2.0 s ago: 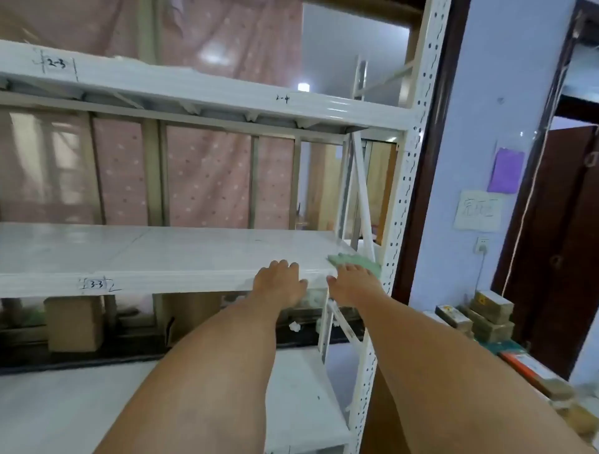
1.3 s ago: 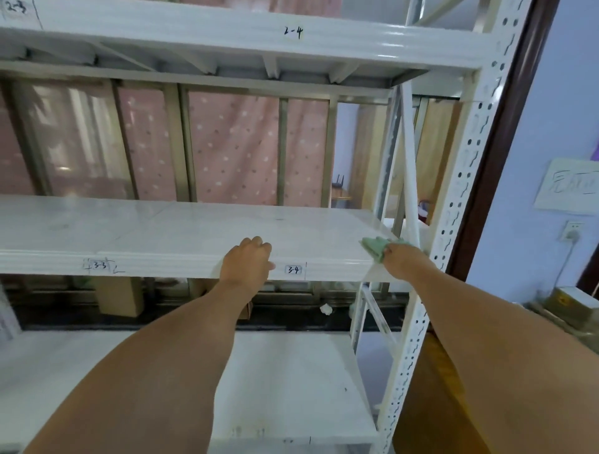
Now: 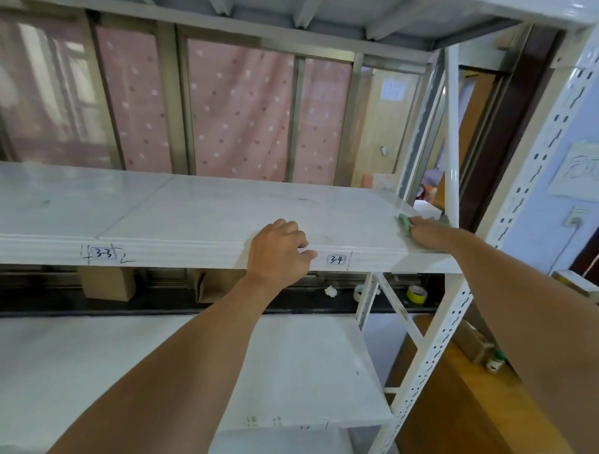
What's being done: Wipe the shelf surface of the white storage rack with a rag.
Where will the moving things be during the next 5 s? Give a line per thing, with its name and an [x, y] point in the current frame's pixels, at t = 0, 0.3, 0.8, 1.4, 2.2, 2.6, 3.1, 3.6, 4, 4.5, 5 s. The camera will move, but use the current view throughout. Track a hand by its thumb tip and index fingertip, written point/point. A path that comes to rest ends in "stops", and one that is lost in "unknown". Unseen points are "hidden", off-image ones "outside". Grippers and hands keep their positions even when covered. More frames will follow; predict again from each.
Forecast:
green rag: [408, 224] [375, 216] [389, 217] [342, 213] [383, 211] [340, 201] [364, 204] [324, 190] [297, 216] [380, 200] [338, 224]
left hand: [311, 255]/[300, 253] [316, 252]/[303, 248] [314, 253]/[303, 248] [315, 252]/[303, 247] [306, 247]/[286, 234] stops
right hand: [408, 219]/[414, 219] [372, 208]/[364, 218] [393, 218]/[384, 216] [348, 214]/[338, 213] [388, 209]/[380, 208] [340, 203]/[336, 195] [364, 203]/[362, 203] [322, 189]/[318, 185] [313, 218]/[297, 208] [380, 200]/[378, 197] [347, 229]/[337, 214]

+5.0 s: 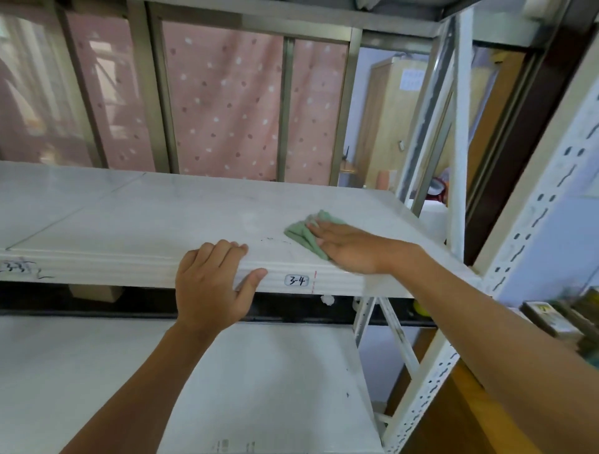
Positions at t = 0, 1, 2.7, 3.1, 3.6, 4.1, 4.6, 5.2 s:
green rag: [310, 234] [347, 233] hidden [167, 202] [193, 185] [113, 195] [34, 231] [39, 230]
left hand: [257, 262]/[241, 248] [244, 265]/[225, 249] [171, 226]/[146, 250] [166, 229]/[142, 254] [162, 226]/[136, 253] [139, 217]/[119, 247] outside/[3, 240] outside/[2, 240]
right hand: [318, 241]/[312, 221] [350, 236]/[343, 238] unknown

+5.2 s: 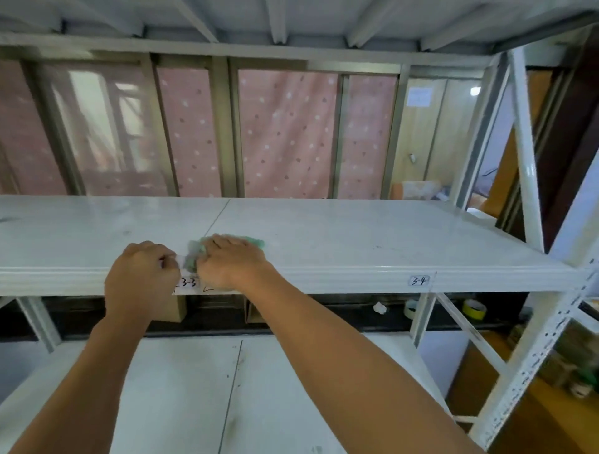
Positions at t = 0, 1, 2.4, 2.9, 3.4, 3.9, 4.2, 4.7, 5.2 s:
green rag: [198, 251] [248, 227] [266, 208] [343, 215] [310, 216] [373, 211] [341, 233] [213, 244] [223, 261]
left hand: [162, 263]/[168, 261] [194, 259]/[209, 251] [219, 254]/[221, 256] [222, 252]/[222, 255] [285, 246]/[275, 248] [293, 246]/[286, 245] [278, 243]/[282, 244] [190, 262]/[195, 257] [209, 270]/[213, 268]
right hand: [196, 256]/[207, 237] [242, 233]/[260, 217] [268, 207]/[275, 216] [334, 211]/[345, 216] [317, 217]/[306, 209] [377, 213]/[365, 209] [356, 232]/[331, 227] [229, 245]/[225, 241] [231, 264]/[230, 259]

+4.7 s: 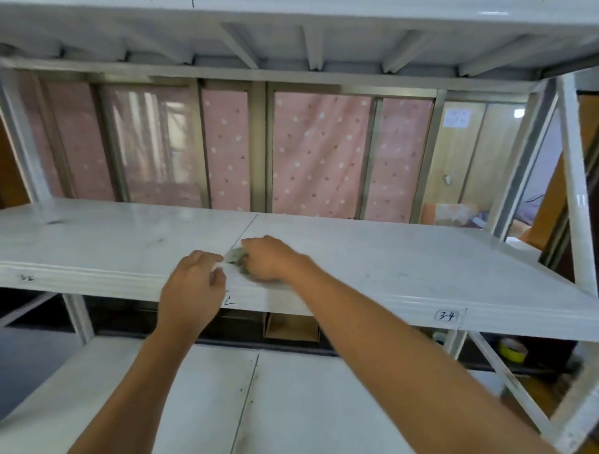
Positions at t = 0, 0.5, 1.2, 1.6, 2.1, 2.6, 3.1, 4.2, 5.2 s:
green rag: [238, 259] [246, 277] [328, 274] [324, 277] [305, 265] [391, 231] [403, 265] [474, 280] [421, 272]
left hand: [215, 275]/[219, 271] [231, 285]/[236, 283] [322, 274]/[324, 260] [304, 264]/[309, 258] [303, 274]/[303, 260] [302, 272]/[313, 268] [304, 272]/[316, 267] [303, 275]/[313, 266] [312, 259]/[310, 277]
right hand: [252, 261]/[249, 257] [253, 281]/[252, 275] [336, 278]/[333, 273] [335, 280]/[329, 263] [312, 266]/[303, 252] [398, 231]/[382, 229] [417, 260]/[394, 252] [488, 280]/[470, 264] [413, 274]/[421, 264]

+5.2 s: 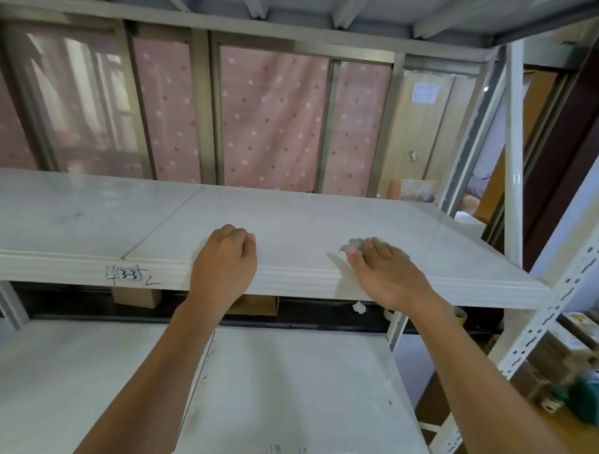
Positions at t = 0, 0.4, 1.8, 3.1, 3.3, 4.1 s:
green rag: [360, 246] [266, 248] [29, 340] [138, 223] [124, 222] [138, 222]
left hand: [245, 234]/[244, 253] [192, 258]/[197, 255] outside outside outside outside
right hand: [350, 248]/[363, 237] [262, 254]/[277, 235] [63, 342]/[35, 312] [144, 208]/[160, 209] [127, 213]/[142, 210] [143, 215]/[157, 210]

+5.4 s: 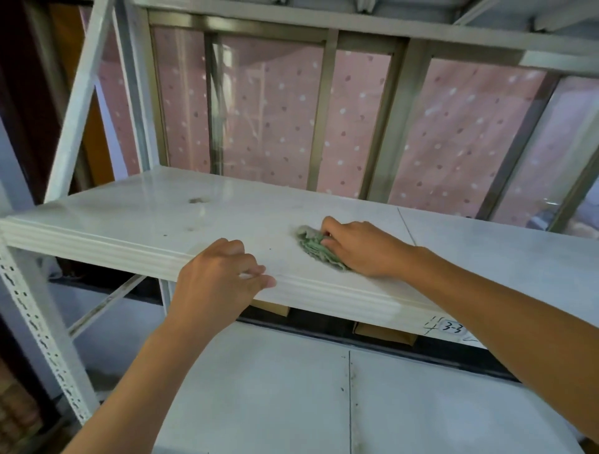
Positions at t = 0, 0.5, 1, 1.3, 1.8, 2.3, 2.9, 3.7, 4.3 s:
green rag: [317, 246] [385, 215] [293, 229] [336, 204] [288, 215] [368, 220] [374, 247] [329, 205] [309, 211]
left hand: [274, 277]/[262, 273] [272, 280]/[261, 276] [274, 277]/[261, 273] [274, 278]/[261, 274] [275, 278]/[263, 271] [275, 279]/[262, 275] [228, 274]/[231, 266] [150, 254]/[149, 256] [156, 254]/[151, 248]
right hand: [325, 239]/[332, 240] [397, 212]/[398, 201] [301, 223]/[307, 224] [344, 200]/[346, 194] [293, 210]/[298, 210] [375, 216]/[377, 213] [380, 243]/[384, 238] [338, 203]/[333, 198] [323, 209]/[313, 207]

